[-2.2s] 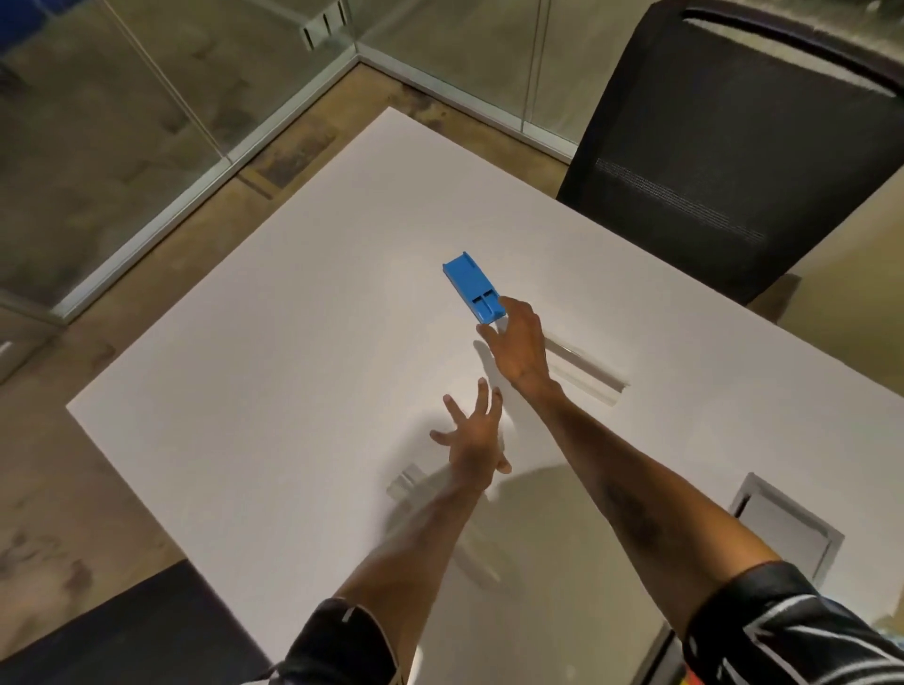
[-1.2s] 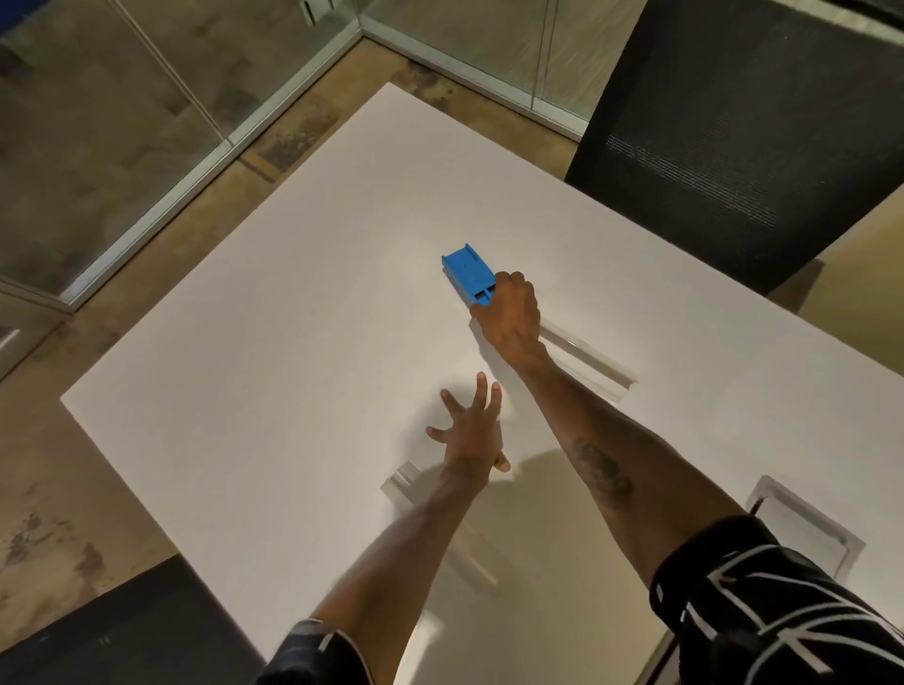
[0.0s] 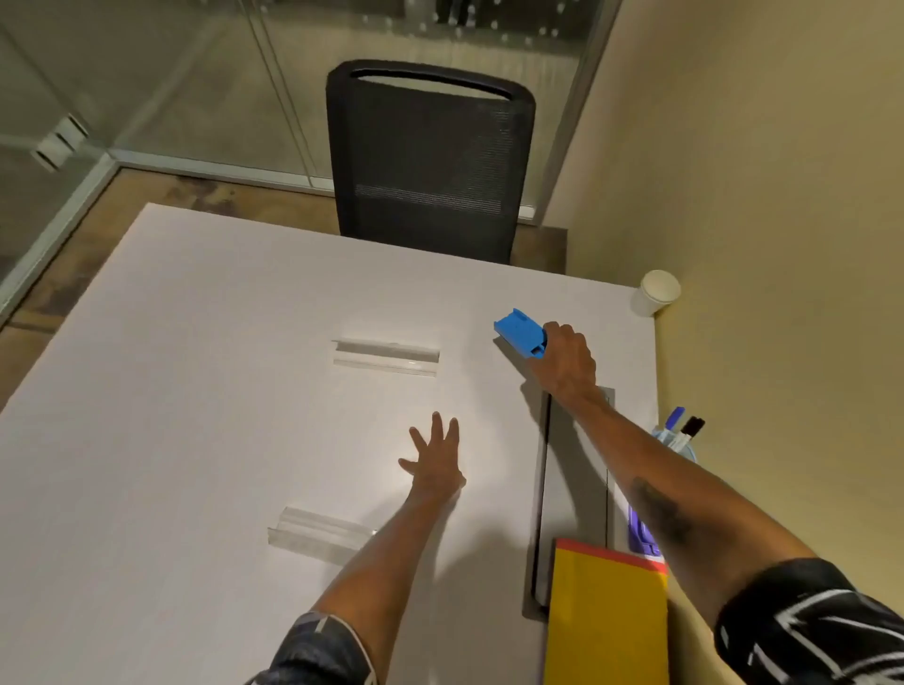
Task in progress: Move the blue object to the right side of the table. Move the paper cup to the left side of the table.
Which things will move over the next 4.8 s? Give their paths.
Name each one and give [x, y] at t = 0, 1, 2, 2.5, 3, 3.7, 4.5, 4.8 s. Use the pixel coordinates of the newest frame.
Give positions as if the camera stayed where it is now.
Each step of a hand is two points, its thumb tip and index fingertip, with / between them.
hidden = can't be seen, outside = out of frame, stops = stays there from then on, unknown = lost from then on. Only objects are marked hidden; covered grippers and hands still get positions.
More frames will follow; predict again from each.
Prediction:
blue plastic holder: [521, 335] [652, 384] [642, 394] [643, 395] [642, 405] stops
left hand: [458, 480]/[453, 424] [489, 484]/[500, 419] [498, 497]/[499, 418] stops
right hand: [533, 361]/[548, 342] [649, 399]/[675, 375] [634, 420]/[670, 360] [636, 417]/[672, 364] [629, 385]/[647, 357] [632, 388]/[654, 364] [654, 320]/[677, 297] [651, 310]/[668, 291]

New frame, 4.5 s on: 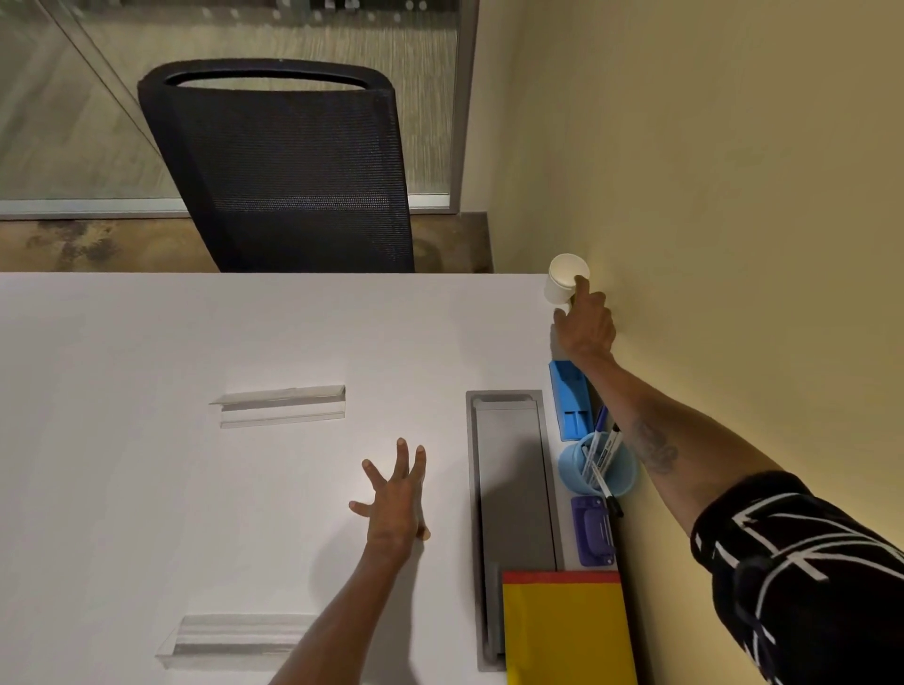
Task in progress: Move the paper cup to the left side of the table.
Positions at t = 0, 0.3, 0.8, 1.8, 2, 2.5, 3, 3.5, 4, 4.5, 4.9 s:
white paper cup: [564, 282] [563, 279] [543, 283] [449, 415] [423, 483] [392, 617] outside outside outside outside outside
white paper cup: [569, 270] [569, 268] [550, 270] [458, 398] [435, 462] [399, 599] outside outside outside outside outside
left hand: [430, 536]/[422, 449] [429, 535]/[420, 448] [428, 539]/[420, 449] [420, 519]/[376, 441] [427, 549]/[362, 460] [436, 640]/[393, 570] outside outside outside outside outside
right hand: [562, 311]/[581, 283] [559, 300]/[573, 276] [557, 294]/[561, 289] [462, 427]/[475, 406] [441, 490]/[447, 473] [415, 633]/[416, 599] outside outside outside unknown

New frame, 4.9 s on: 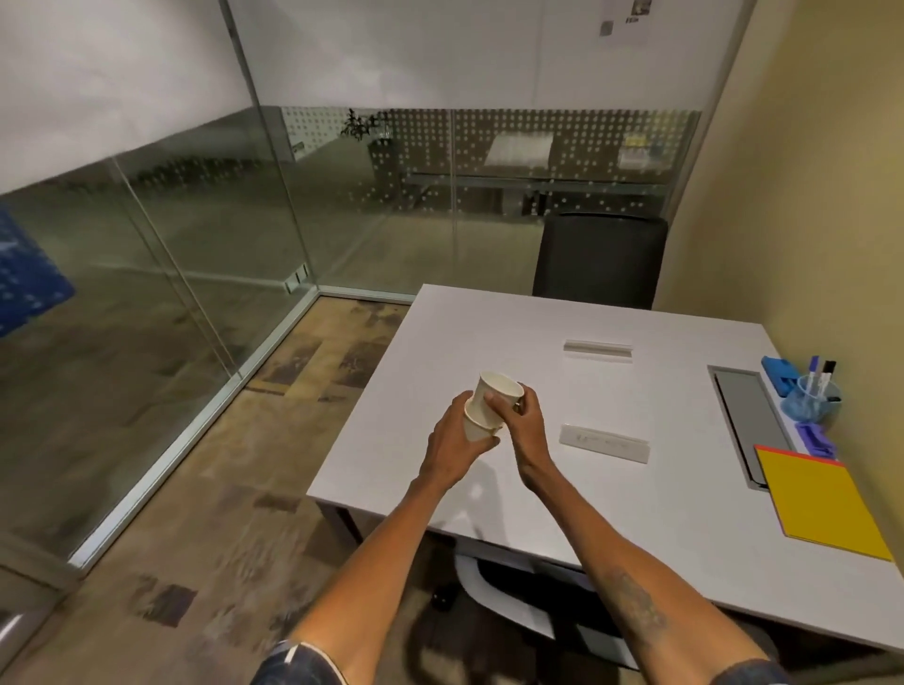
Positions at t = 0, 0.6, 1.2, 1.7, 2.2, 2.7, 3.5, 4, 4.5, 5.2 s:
white paper cup: [479, 422] [387, 381] [350, 334] [331, 299] [351, 297] [416, 287] [483, 316] [511, 322] [527, 332] [533, 352]
white paper cup: [496, 395] [436, 365] [398, 335] [369, 317] [372, 318] [430, 317] [483, 359] [496, 361] [513, 375] [531, 396]
left hand: [501, 436]/[476, 395] [401, 392]/[383, 364] [358, 342]/[351, 321] [332, 304]/[340, 288] [348, 299]/[364, 286] [410, 291]/[432, 280] [472, 320]/[498, 314] [497, 323]/[526, 323] [514, 333]/[542, 332] [520, 353]/[547, 352]
right hand: [489, 396]/[503, 385] [423, 353]/[441, 352] [385, 317]/[398, 323] [358, 299]/[377, 309] [365, 297]/[383, 311] [425, 299]/[446, 314] [477, 343]/[493, 369] [489, 348]/[502, 372] [499, 366]/[520, 384] [521, 383]/[538, 404]

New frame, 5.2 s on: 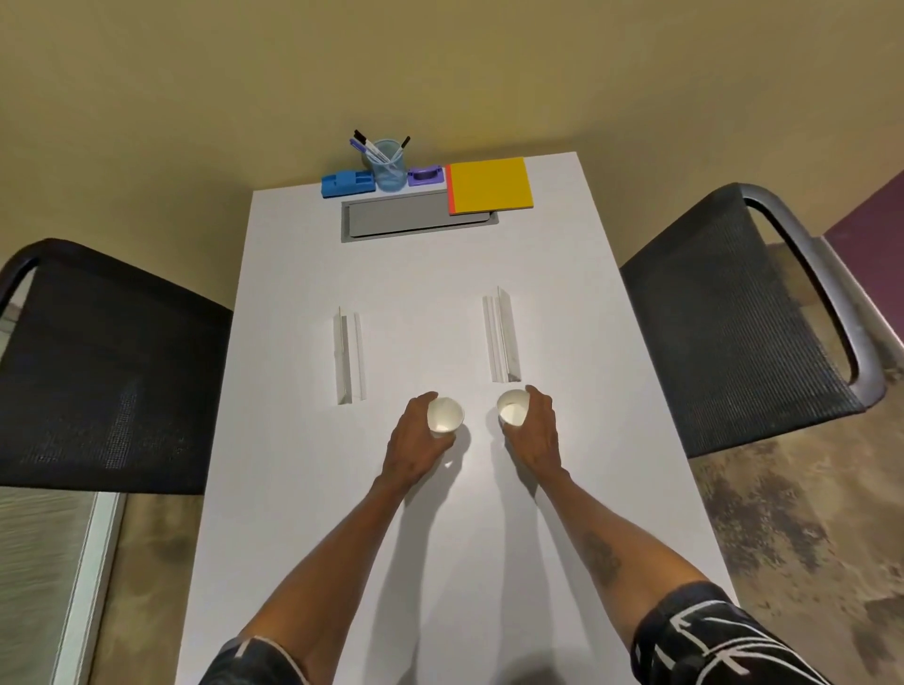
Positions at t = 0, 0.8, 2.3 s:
white paper cup: [444, 417] [399, 435] [337, 437]
white paper cup: [513, 408] hidden [491, 416]
left hand: [455, 436]/[433, 396] [410, 455]/[387, 412] [344, 450]/[326, 420]
right hand: [505, 423]/[528, 393] [475, 413]/[483, 386] [405, 467]/[407, 461]

